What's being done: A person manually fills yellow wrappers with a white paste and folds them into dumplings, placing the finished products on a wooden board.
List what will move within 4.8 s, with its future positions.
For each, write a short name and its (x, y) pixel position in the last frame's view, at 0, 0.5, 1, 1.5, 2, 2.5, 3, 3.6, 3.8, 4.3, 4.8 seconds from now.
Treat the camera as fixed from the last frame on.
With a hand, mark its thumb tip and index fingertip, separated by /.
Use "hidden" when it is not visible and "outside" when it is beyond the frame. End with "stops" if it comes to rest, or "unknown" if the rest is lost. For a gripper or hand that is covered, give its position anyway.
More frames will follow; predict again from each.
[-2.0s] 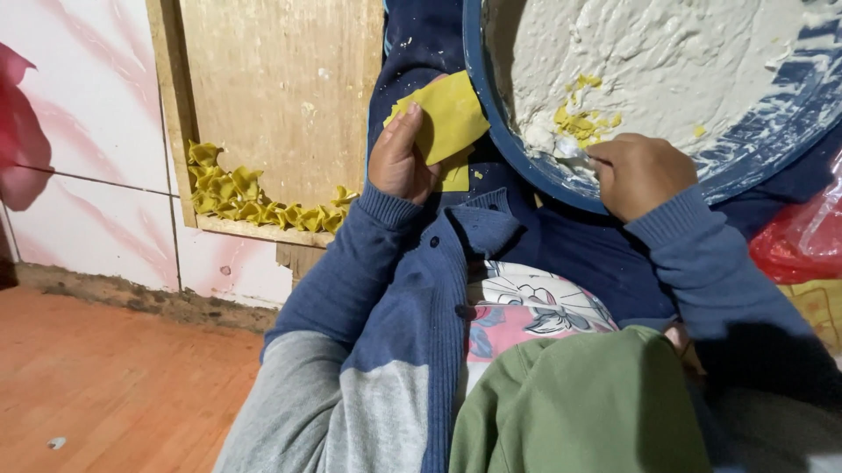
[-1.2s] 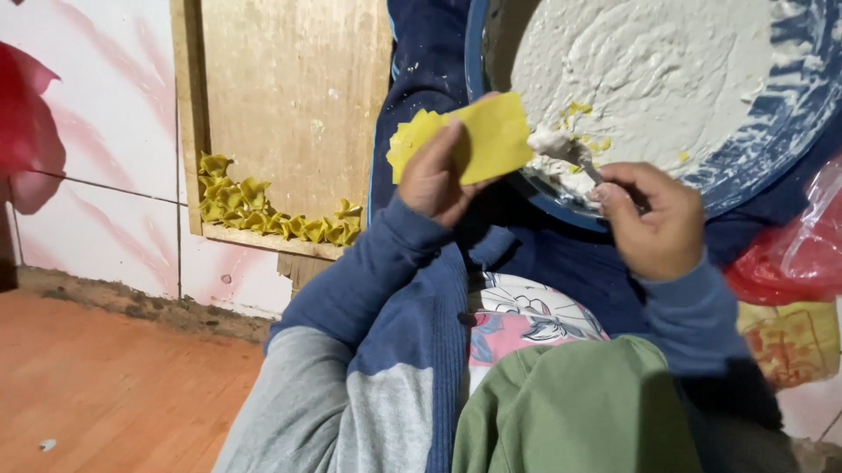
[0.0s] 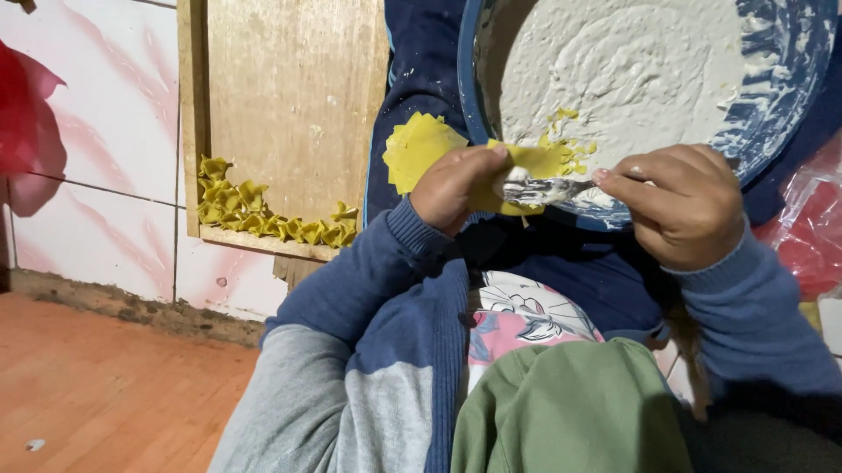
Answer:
metal fork: (576, 188) (626, 156) (552, 171) (570, 169) (567, 170) (585, 139) (627, 100) (568, 151) (557, 152) (562, 172) (584, 180)
yellow dumpling wrapper: (518, 177) (506, 171) (510, 135) (492, 132) (504, 141) (512, 141) (555, 175) (513, 117) (512, 118) (509, 121) (500, 115)
left hand: (496, 153)/(516, 169) (476, 145)/(500, 150) (476, 124)/(503, 117) (450, 122)/(485, 116) (457, 131)/(492, 128) (464, 124)/(501, 118) (484, 146)/(537, 158) (458, 122)/(497, 109) (454, 123)/(491, 110) (455, 121)/(487, 110) (445, 119)/(475, 100)
right hand: (628, 182)/(602, 176) (658, 161)/(652, 149) (565, 183)/(558, 179) (596, 193)/(591, 174) (591, 192)/(587, 176) (568, 166)/(567, 153) (586, 130)/(593, 128) (599, 183)/(582, 147) (598, 177)/(570, 142) (594, 195)/(576, 166) (599, 205)/(594, 177)

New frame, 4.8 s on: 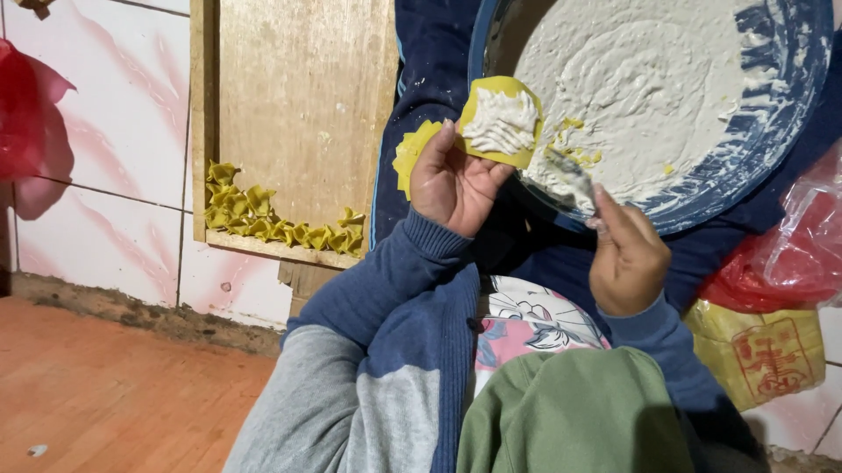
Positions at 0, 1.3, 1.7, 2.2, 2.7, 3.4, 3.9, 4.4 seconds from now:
metal fork: (584, 188) (590, 204) (607, 196) (599, 201) (578, 210) (644, 182) (640, 165) (614, 178)
yellow dumpling wrapper: (501, 122) (545, 177) (550, 168) (544, 179) (536, 187) (546, 193) (553, 196) (556, 184)
left hand: (446, 126)/(477, 108) (512, 167)/(559, 158) (496, 147)/(545, 144) (531, 187)/(552, 160) (539, 197)/(542, 169) (520, 203)/(543, 176) (530, 214)/(550, 182) (550, 207)/(558, 163)
right hand: (599, 212)/(594, 185) (580, 166)/(590, 156) (570, 175)/(578, 152) (559, 189)/(559, 170) (535, 193)/(545, 192) (592, 197)/(586, 180) (590, 197)/(584, 190) (551, 196)/(572, 171)

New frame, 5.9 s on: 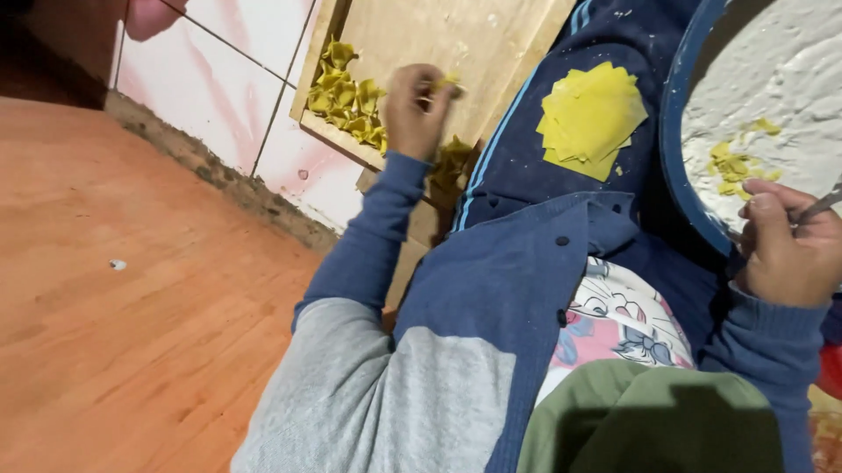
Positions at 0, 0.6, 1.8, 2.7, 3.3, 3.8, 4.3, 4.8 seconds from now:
metal fork: (818, 206) (798, 210) outside outside outside outside stops
yellow dumpling wrapper: (445, 84) (340, 59) hidden hidden hidden hidden hidden hidden
yellow dumpling wrapper: (593, 114) (593, 114) (593, 114) (643, 128) (655, 125) (640, 141) (613, 137) (602, 146)
left hand: (448, 85)/(437, 79) (349, 67)/(344, 66) (479, 79)/(486, 67) (599, 160)/(605, 148) (621, 186)/(635, 165) (611, 162)/(610, 158) (564, 99)/(585, 93) (581, 130)/(594, 110)
right hand: (766, 204)/(760, 188) (757, 203)/(747, 189) (782, 235)/(785, 219) outside (806, 256)/(801, 238) (800, 246)/(805, 231) (800, 243)/(805, 230) (798, 239)/(805, 224)

